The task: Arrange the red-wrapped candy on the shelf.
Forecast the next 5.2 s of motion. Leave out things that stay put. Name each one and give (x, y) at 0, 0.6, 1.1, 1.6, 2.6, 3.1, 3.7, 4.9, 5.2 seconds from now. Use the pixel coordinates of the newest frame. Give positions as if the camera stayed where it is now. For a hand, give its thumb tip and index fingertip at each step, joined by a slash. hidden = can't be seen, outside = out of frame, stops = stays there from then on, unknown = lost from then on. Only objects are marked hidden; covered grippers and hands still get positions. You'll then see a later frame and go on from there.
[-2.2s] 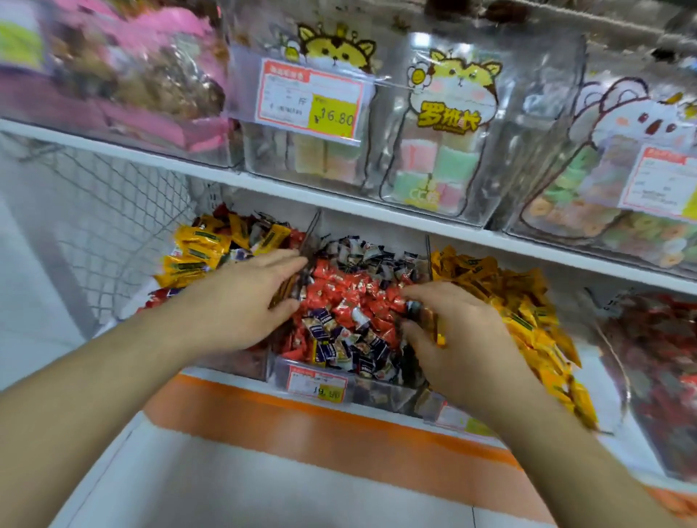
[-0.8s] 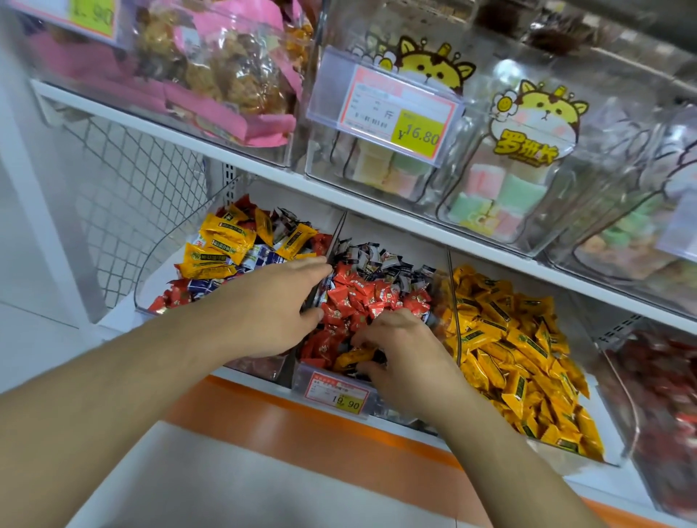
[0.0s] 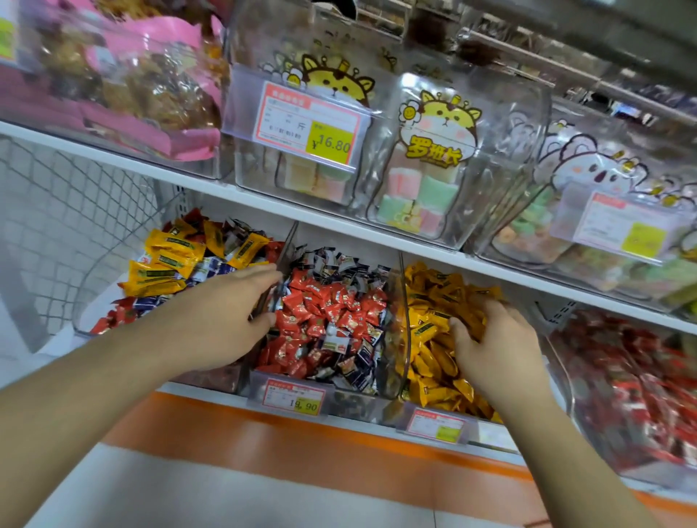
yellow-wrapped candy: hidden hidden (197, 257) (200, 256) (471, 294) hidden hidden hidden hidden
yellow-wrapped candy: (248, 250) (248, 250) (248, 250) (248, 250) (248, 250) (253, 263) (259, 279) (367, 335) (424, 307)
left hand: (278, 309)/(282, 258) (176, 266)/(196, 221) (190, 268)/(191, 241) (199, 273)/(199, 241) (368, 325)/(367, 299) (264, 265)/(267, 246) (258, 287)/(264, 258) (371, 350)/(392, 299) (387, 353)/(405, 286)
right hand: (454, 322)/(472, 310) (366, 343)/(365, 318) (363, 345)/(360, 320) (360, 342)/(356, 315) (469, 305)/(481, 292) (436, 325)/(436, 303) (412, 333)/(407, 312) (365, 330)/(377, 334) (430, 307)/(442, 304)

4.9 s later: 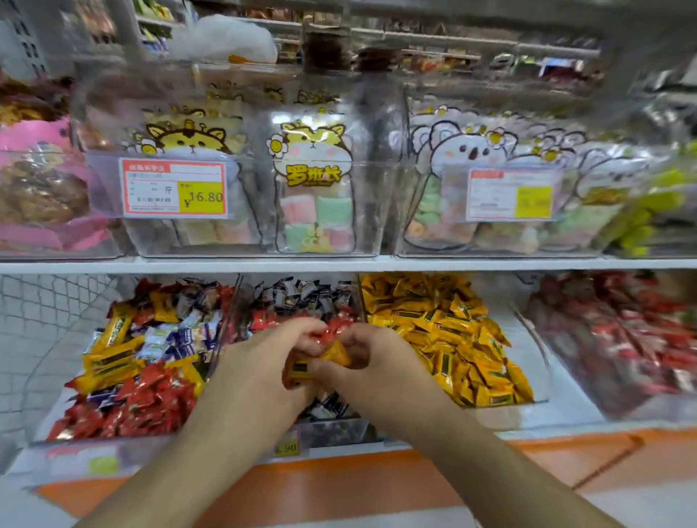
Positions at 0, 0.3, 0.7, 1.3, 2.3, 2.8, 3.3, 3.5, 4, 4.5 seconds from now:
yellow-wrapped candy: (319, 360) (371, 315) hidden hidden hidden hidden hidden hidden hidden hidden
yellow-wrapped candy: hidden hidden hidden (156, 326) (174, 324) (253, 335) hidden hidden hidden hidden
yellow-wrapped candy: hidden hidden hidden hidden hidden hidden (318, 350) (331, 355) (382, 322) hidden
left hand: (323, 375)/(329, 320) (339, 374)/(337, 303) (229, 328)/(225, 298) (167, 329)/(165, 310) (164, 331)/(173, 307) (240, 355)/(253, 324) (337, 370)/(322, 343) (350, 355)/(326, 339) (363, 358)/(346, 339) (268, 347)/(267, 336)
right hand: (307, 359)/(325, 358) (372, 315)/(384, 309) (401, 317)/(421, 305) (360, 331)/(358, 308) (354, 345)/(345, 328) (284, 362)/(293, 323) (420, 296)/(435, 288) (390, 345)/(389, 305) (380, 334)/(385, 327) (370, 336)/(381, 297)

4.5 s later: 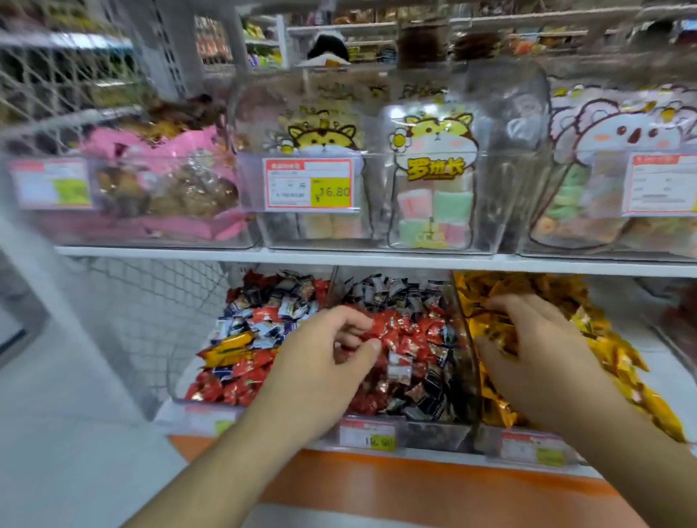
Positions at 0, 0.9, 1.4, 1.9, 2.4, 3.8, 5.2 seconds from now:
yellow-wrapped candy: hidden (296, 353) (291, 343) (409, 356) hidden hidden hidden
left hand: (376, 340)/(375, 329) (312, 360)/(298, 331) (309, 351)/(289, 335) (446, 350)/(405, 356) (387, 345)/(381, 348) (239, 350)/(238, 338) (346, 349)/(350, 328)
right hand: (478, 340)/(490, 300) (448, 367)/(440, 336) (449, 365)/(438, 340) (423, 379)/(423, 364) (515, 319)/(540, 289) (439, 368)/(434, 330) (526, 331)/(536, 302)

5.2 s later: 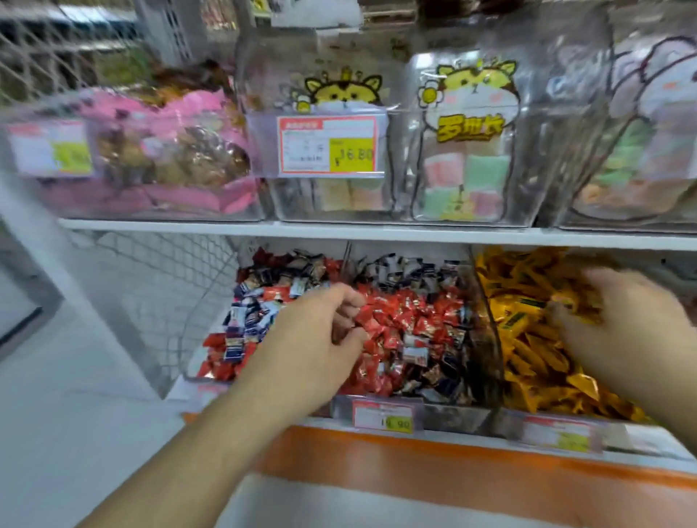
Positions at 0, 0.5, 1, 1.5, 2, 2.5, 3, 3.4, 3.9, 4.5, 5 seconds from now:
yellow-wrapped candy: hidden (290, 339) (286, 332) (429, 338) hidden hidden hidden hidden hidden hidden hidden
blue and white wrapped candy: hidden hidden hidden hidden hidden hidden (280, 314) (287, 322) (283, 315) (324, 298) hidden
left hand: (362, 330)/(366, 308) (286, 336)/(291, 315) (273, 317)/(271, 320) (412, 329)/(416, 322) (350, 322)/(356, 306) (337, 339)/(349, 302) (272, 315)/(279, 289) (299, 334)/(296, 304) (285, 320)/(286, 304) (319, 300)/(313, 284) (402, 361)/(413, 328)
right hand: (554, 313)/(566, 282) (486, 337)/(477, 308) (479, 341)/(467, 315) (430, 356)/(424, 322) (551, 304)/(560, 265) (419, 354)/(408, 332) (419, 360)/(402, 345) (419, 358)/(408, 358) (420, 355)/(410, 352) (392, 343)/(389, 301) (467, 339)/(458, 324)

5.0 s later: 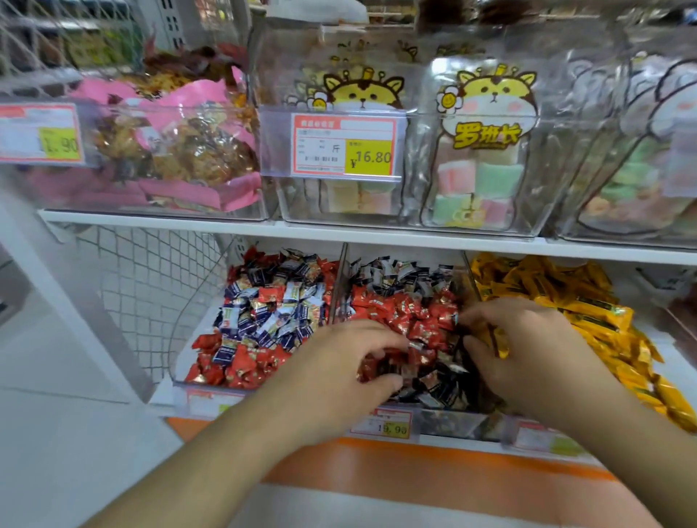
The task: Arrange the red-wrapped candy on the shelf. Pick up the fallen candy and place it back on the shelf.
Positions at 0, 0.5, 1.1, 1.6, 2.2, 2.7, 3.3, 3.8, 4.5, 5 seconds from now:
blue and white wrapped candy: hidden (285, 325) (286, 299) hidden hidden hidden hidden hidden hidden hidden
blue and white wrapped candy: hidden hidden hidden hidden (301, 324) (313, 295) hidden hidden hidden hidden
blue and white wrapped candy: hidden hidden hidden hidden hidden hidden hidden (310, 298) (353, 266) outside
left hand: (404, 367)/(415, 333) (300, 336)/(291, 309) (291, 301)/(294, 289) (375, 350)/(397, 306) (299, 331)/(306, 312) (314, 303)/(309, 295) (299, 309)/(307, 284) (314, 316)/(318, 290) (361, 291)/(363, 263) (427, 385)/(435, 342)
right hand: (466, 345)/(458, 330) (462, 355)/(448, 343) (443, 352)/(427, 335) (456, 347)/(438, 325) (442, 351)/(427, 328) (440, 353)/(423, 329) (449, 350)/(432, 325) (456, 358)/(438, 338) (472, 344)/(454, 321) (514, 383)/(488, 341)

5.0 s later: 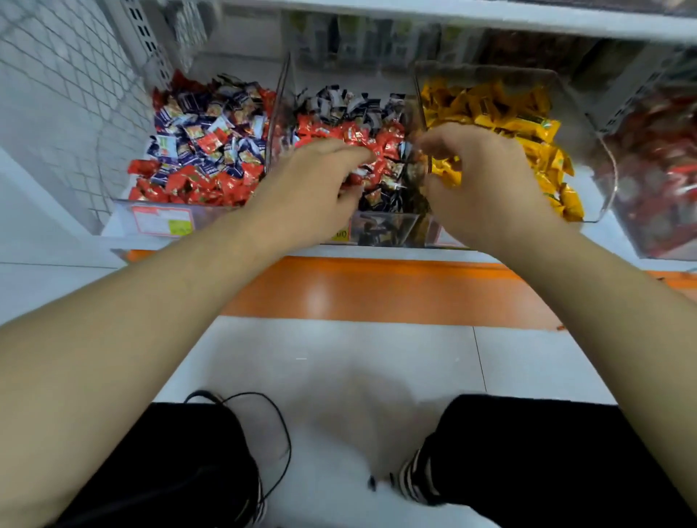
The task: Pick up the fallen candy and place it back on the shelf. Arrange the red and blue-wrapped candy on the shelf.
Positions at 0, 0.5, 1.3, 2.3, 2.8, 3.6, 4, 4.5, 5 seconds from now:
blue and white wrapped candy: (374, 482) (374, 482) (359, 410) hidden hidden hidden hidden hidden hidden
blue and white wrapped candy: hidden hidden hidden hidden (243, 113) (331, 115) (334, 142) stops
left hand: (361, 182)/(371, 145) (356, 385)/(370, 369) (341, 395)/(351, 376) (244, 110)/(234, 66) (240, 114)/(245, 90) (344, 107)/(329, 69) (292, 95)/(285, 71) (237, 91)/(234, 50) (235, 96)/(237, 71)
right hand: (436, 170)/(418, 135) (393, 407)/(374, 407) (364, 413)/(367, 414) (352, 160)/(339, 139) (357, 152)/(345, 139) (362, 119)/(359, 118) (375, 130)/(361, 116) (368, 136)/(351, 116) (366, 140)/(348, 120)

